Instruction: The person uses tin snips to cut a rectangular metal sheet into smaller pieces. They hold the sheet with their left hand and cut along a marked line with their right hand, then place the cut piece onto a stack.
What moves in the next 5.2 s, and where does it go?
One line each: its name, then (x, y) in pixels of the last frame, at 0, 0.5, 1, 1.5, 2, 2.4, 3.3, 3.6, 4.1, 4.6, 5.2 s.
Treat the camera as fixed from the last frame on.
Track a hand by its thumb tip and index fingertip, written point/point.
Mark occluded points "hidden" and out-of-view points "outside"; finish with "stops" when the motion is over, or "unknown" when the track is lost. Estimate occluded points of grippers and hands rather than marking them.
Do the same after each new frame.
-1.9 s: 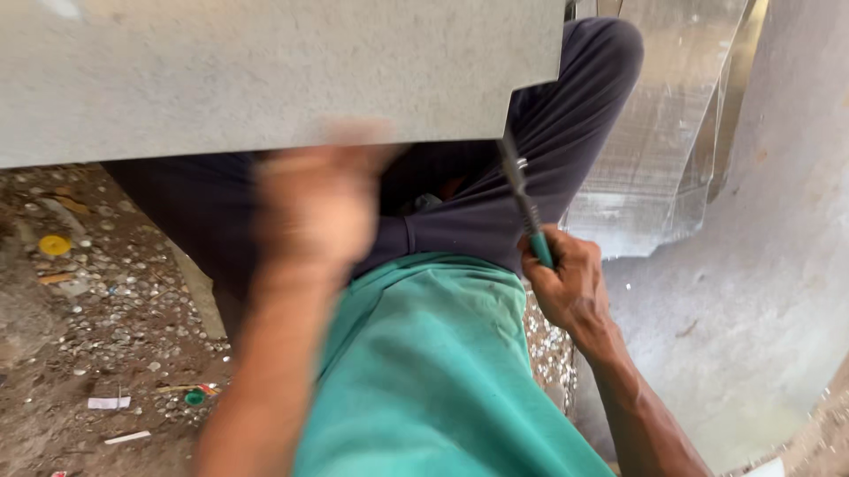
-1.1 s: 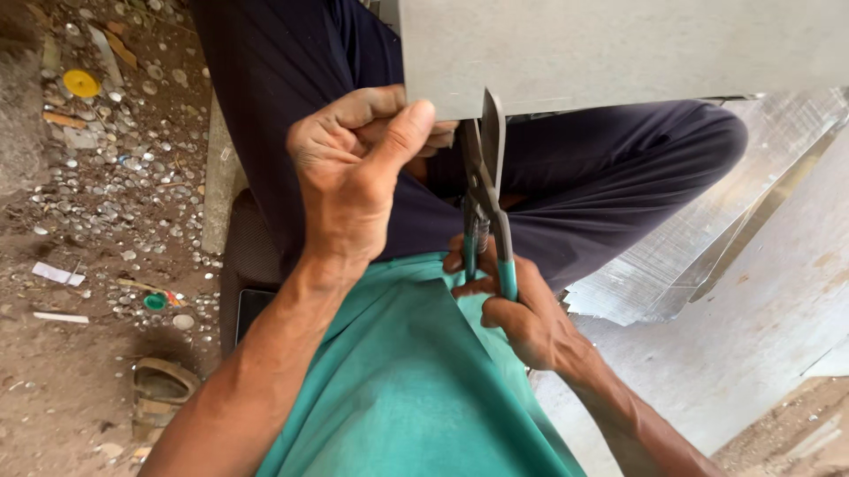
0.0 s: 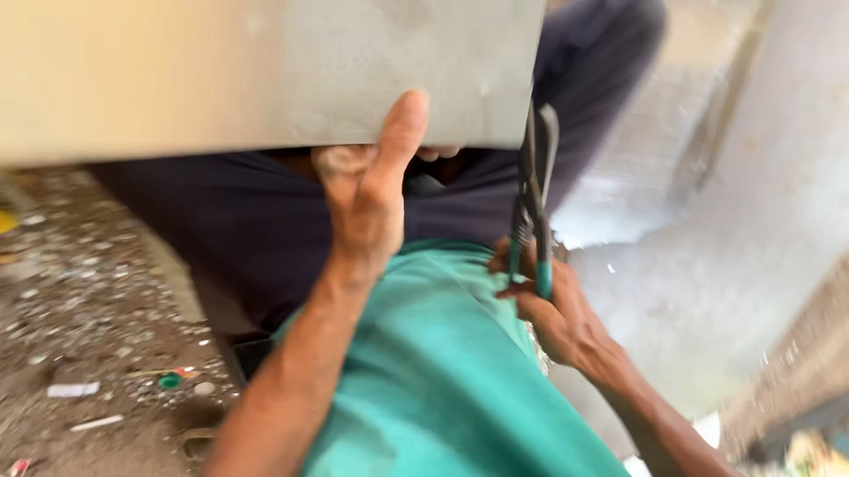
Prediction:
tin snips with teal handles: (533, 201) (512, 180) (521, 172) (525, 171) (460, 202) (432, 177) (543, 182) (518, 167) (529, 167) (528, 164) (487, 149)
rectangular metal sheet: (272, 73) (308, 104) (322, 89) (259, 85) (432, 28) (414, 31) (291, 36) (314, 59) (321, 59) outside hidden
left hand: (405, 112)/(419, 131) (477, 117)/(472, 105) (486, 80)/(473, 75) (253, 140)/(288, 92) (300, 156)/(315, 146) (319, 160)/(326, 159) (437, 72)/(440, 102) (505, 85)/(500, 70) (513, 86)/(509, 68) (453, 124)/(453, 86) unknown
right hand: (526, 298)/(493, 243) (504, 287)/(477, 221) (527, 246)/(518, 229) (540, 254)/(534, 257) (506, 312)/(456, 261) (475, 298)/(429, 243) (527, 283)/(497, 221) (496, 274)/(481, 207) (509, 254)/(497, 240) (535, 246)/(528, 245) (505, 231)/(494, 226)

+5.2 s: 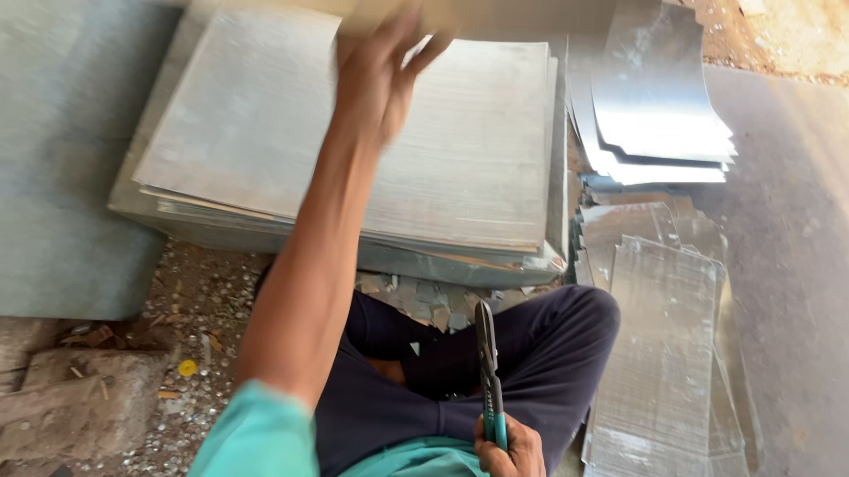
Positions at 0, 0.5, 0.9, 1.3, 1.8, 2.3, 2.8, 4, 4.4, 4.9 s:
tin snips with teal handles: (490, 374) (513, 360) (496, 355) (431, 344) (404, 313) (422, 315) (510, 390) (541, 366) (472, 381) (450, 344)
rectangular metal sheet: (378, 133) (394, 128) (418, 159) (454, 194) (433, 217) (451, 218) (395, 275) (403, 255) (487, 254) (484, 258)
left hand: (418, 14)/(414, 10) (349, 152)/(320, 108) (223, 184)/(220, 193) (342, 269)/(345, 266) (341, 258)/(347, 259) (339, 189)/(337, 224) (471, 298)/(474, 297) (463, 285)/(461, 268) (374, 288)/(380, 289) (395, 291)/(396, 292)
right hand: (494, 445)/(486, 440) (518, 440)/(510, 436) (498, 417)/(492, 418) (443, 412)/(421, 387) (418, 384)/(395, 355) (434, 385)/(431, 384) (485, 460)/(477, 412) (533, 437)/(526, 435) (488, 464)/(470, 437) (456, 420)/(437, 388)

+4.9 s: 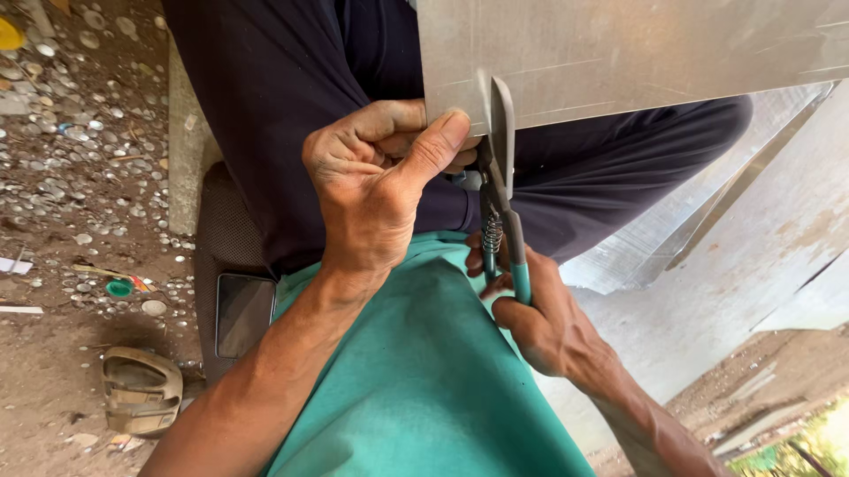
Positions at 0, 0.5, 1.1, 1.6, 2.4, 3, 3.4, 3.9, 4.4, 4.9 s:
tin snips with teal handles: (500, 192) (511, 191) (561, 213) (582, 212) (549, 210) (510, 197) (504, 175) (522, 176) (557, 224) (571, 204)
rectangular metal sheet: (624, 53) (652, 83) (477, 47) (501, 57) outside (667, 25) (633, 41) (716, 70) (501, 49) (524, 62)
left hand: (449, 125)/(447, 125) outside/(461, 23) (620, 136)/(615, 123) (623, 153)/(622, 139) outside (450, 75)/(458, 52) (450, 109)/(448, 95) outside (617, 125)/(615, 112) (623, 142)/(621, 133)
right hand: (508, 312)/(472, 249) (518, 290)/(505, 282) (520, 297)/(516, 239) (538, 297)/(528, 260) (539, 273)/(531, 270) (517, 314)/(474, 252) (518, 303)/(478, 244) (518, 278)/(511, 269) (527, 317)/(513, 255) (545, 296)/(532, 252)

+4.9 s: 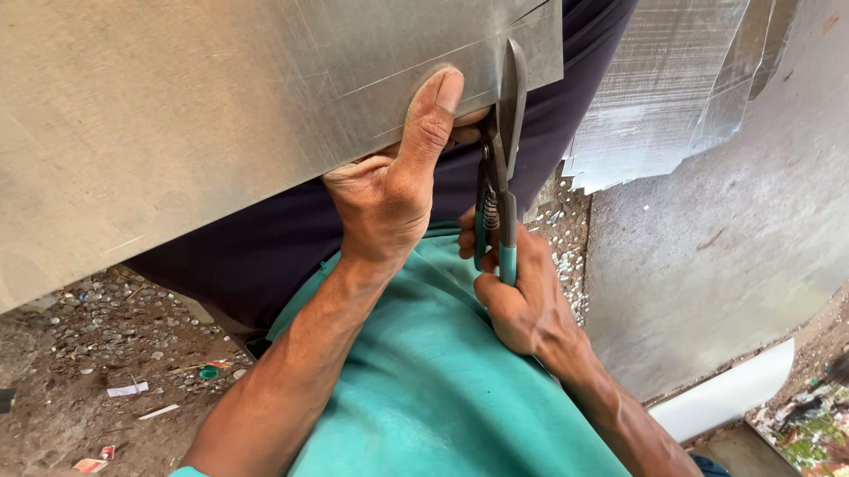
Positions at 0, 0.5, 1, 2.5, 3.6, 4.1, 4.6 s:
tin snips with teal handles: (499, 166) (545, 151) (539, 180) (465, 160) (525, 167) (556, 178) (466, 143)
rectangular metal sheet: (245, 106) (235, 94) (199, 102) (374, 27) (241, 89) (105, 5) hidden
left hand: (450, 105)/(445, 94) (469, 63)/(455, 32) (136, 182)/(156, 111) outside (483, 102)/(481, 77) (488, 93)/(470, 86) outside
right hand: (498, 286)/(475, 237) (565, 229)/(568, 225) (553, 259)/(550, 256) (525, 278)/(495, 260) (490, 267)/(477, 256) (538, 270)/(524, 264) (475, 238)/(472, 224)

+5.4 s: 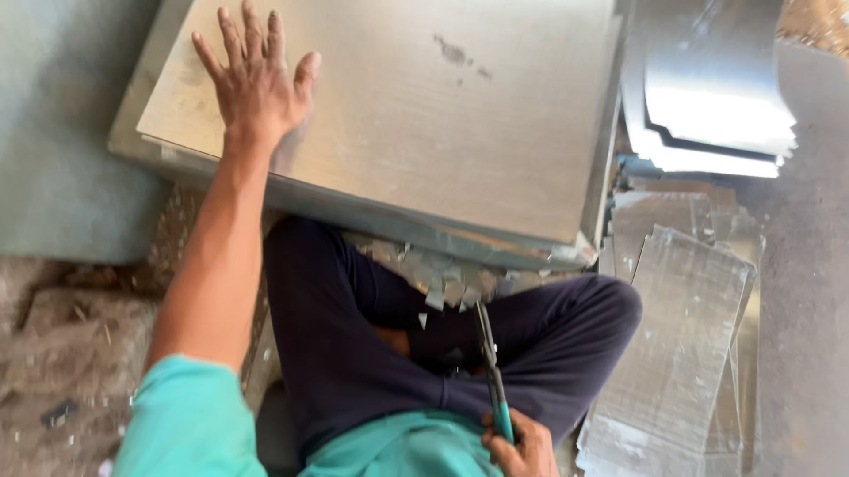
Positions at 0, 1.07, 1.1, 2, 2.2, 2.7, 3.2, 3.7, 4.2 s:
tin snips with teal handles: (492, 371) (537, 406) (543, 402) (479, 358) (556, 355) (449, 340) (445, 316) (452, 318) (536, 370)
rectangular metal sheet: (385, 99) (446, 203) (446, 203) (446, 203) (440, 201) (425, 206) (416, 206) (476, 227) (414, 222)
left hand: (341, 46)/outside (509, 383)/(535, 396) (511, 382)/(540, 390) (388, 272)/(383, 268) (244, 195)/(271, 195) (371, 261)/(375, 257) (383, 262)/(385, 261) (379, 223)/(385, 247) (478, 284)/(481, 288)
right hand: (497, 441)/(490, 423) (543, 405)/(539, 404) (540, 401)/(538, 398) (478, 437)/(464, 431) (511, 408)/(501, 400) (470, 425)/(436, 387) (460, 387)/(433, 349) (456, 376)/(454, 378) (513, 443)/(500, 391)

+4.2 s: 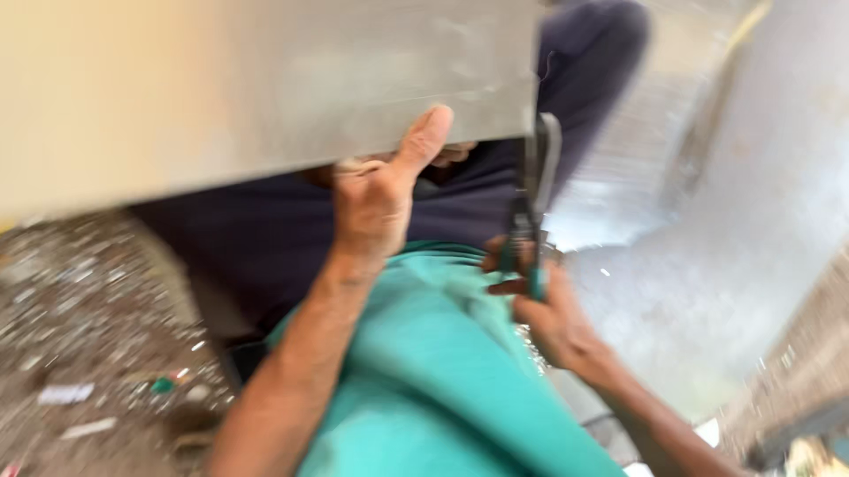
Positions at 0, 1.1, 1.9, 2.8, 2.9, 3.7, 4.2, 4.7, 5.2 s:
tin snips with teal handles: (533, 209) (528, 187) (497, 217) (443, 185) (464, 173) (537, 166) (545, 170) (538, 195) (429, 190)
rectangular metal sheet: (259, 86) (295, 122) (402, 98) (472, 45) (425, 71) (391, 64) (357, 62) (324, 74) (372, 59)
left hand: (432, 136)/(439, 136) (475, 107)/(479, 98) (308, 158)/(318, 152) (300, 91)/(314, 110) (291, 43)/(305, 60) (521, 107)/(516, 96) (496, 86)/(493, 77) (161, 135)/(161, 106) (277, 154)/(293, 152)
right hand: (521, 308)/(491, 244) (545, 261)/(544, 247) (533, 307)/(491, 274) (477, 267)/(466, 266) (506, 264)/(484, 251) (523, 267)/(504, 221) (560, 238)/(558, 222) (533, 259)/(524, 261) (480, 294)/(423, 248)

